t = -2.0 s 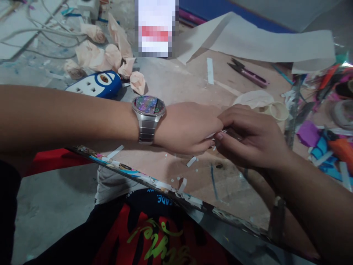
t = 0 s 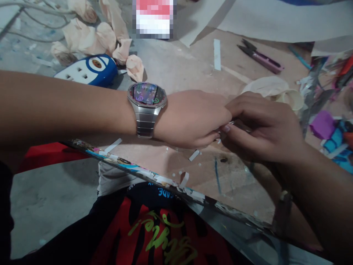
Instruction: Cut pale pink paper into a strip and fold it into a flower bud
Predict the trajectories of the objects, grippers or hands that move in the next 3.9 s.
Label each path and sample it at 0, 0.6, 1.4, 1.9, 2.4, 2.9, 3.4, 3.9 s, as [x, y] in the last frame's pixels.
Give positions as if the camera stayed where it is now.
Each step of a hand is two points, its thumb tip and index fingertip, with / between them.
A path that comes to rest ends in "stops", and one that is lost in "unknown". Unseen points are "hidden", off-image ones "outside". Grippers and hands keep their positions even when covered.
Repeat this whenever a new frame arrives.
pale pink paper strip: [222, 128] [222, 128] [222, 128] [222, 129] [220, 118] [221, 115] [222, 114] [225, 114]
left hand: [221, 130]/[210, 130] [221, 130]/[210, 130] [220, 129]/[212, 130] [220, 131]/[210, 131] [222, 123]/[206, 133] [217, 120]/[207, 134] [224, 121]/[211, 135] [219, 120]/[215, 135]
right hand: [216, 132]/[222, 126] [217, 131]/[222, 127] [214, 133]/[221, 126] [216, 130]/[221, 125] [220, 125]/[227, 123] [220, 122]/[229, 120] [219, 123]/[230, 118] [223, 122]/[236, 118]

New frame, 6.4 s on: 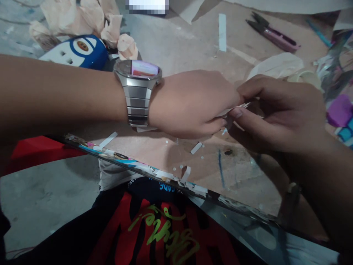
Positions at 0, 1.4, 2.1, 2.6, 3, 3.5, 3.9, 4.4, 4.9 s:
pale pink paper strip: [226, 112] [227, 114] [244, 107] [244, 107] [226, 112] [228, 99] [226, 99] [160, 129] [171, 131]
left hand: [224, 116]/[217, 119] [228, 118]/[217, 121] [230, 116]/[218, 119] [231, 116]/[220, 118] [226, 115]/[215, 122] [227, 109]/[211, 127] [220, 111]/[216, 125] [218, 120]/[222, 130] [230, 122]/[229, 125]

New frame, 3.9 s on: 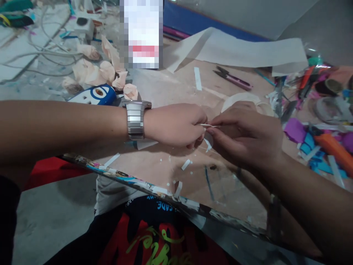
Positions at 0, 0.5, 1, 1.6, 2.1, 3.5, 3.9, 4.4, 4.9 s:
pale pink paper strip: [203, 126] [155, 149] [164, 151] [166, 153] [167, 152] [171, 170] [171, 171] [171, 171] [166, 161]
left hand: [199, 135]/[199, 145] [199, 142]/[204, 149] [205, 144]/[204, 146] [211, 140]/[205, 145] [214, 134]/[208, 145] [208, 147]/[195, 156] [207, 148]/[192, 155] [206, 148]/[192, 155] unknown
right hand: [206, 131]/[210, 127] [208, 132]/[208, 130] [209, 134]/[208, 130] [211, 134]/[209, 132] [213, 134]/[211, 132] [209, 136]/[208, 133] [207, 136]/[208, 134] [207, 136]/[208, 133] [210, 136]/[211, 132]

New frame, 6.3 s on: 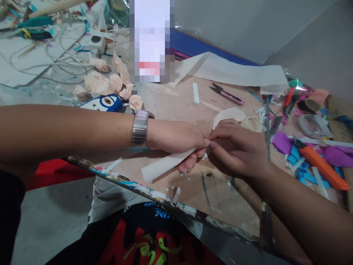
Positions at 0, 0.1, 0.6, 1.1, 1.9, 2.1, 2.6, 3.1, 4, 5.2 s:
pale pink paper strip: [168, 163] [169, 164] [172, 170] [177, 176] [178, 179] [179, 179] [163, 175] [165, 169] [162, 147] [164, 148]
left hand: [213, 149]/[202, 157] [213, 150]/[201, 157] [210, 155]/[196, 167] [209, 157]/[192, 159] [207, 157]/[194, 161] unknown

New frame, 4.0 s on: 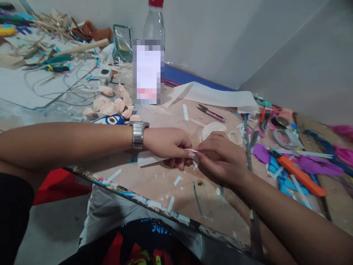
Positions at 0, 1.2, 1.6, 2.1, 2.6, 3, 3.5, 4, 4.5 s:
pale pink paper strip: [156, 158] [158, 159] [160, 161] [161, 155] [193, 148] [195, 148] [196, 148] [196, 148] [199, 149]
left hand: [198, 157]/[187, 165] [191, 154]/[188, 163] [191, 156]/[189, 162] [193, 148]/[188, 155] [192, 147]/[186, 152] [194, 148]/[186, 149] [194, 148]/[184, 148] [193, 149]/[186, 148] [196, 151]/[185, 149]

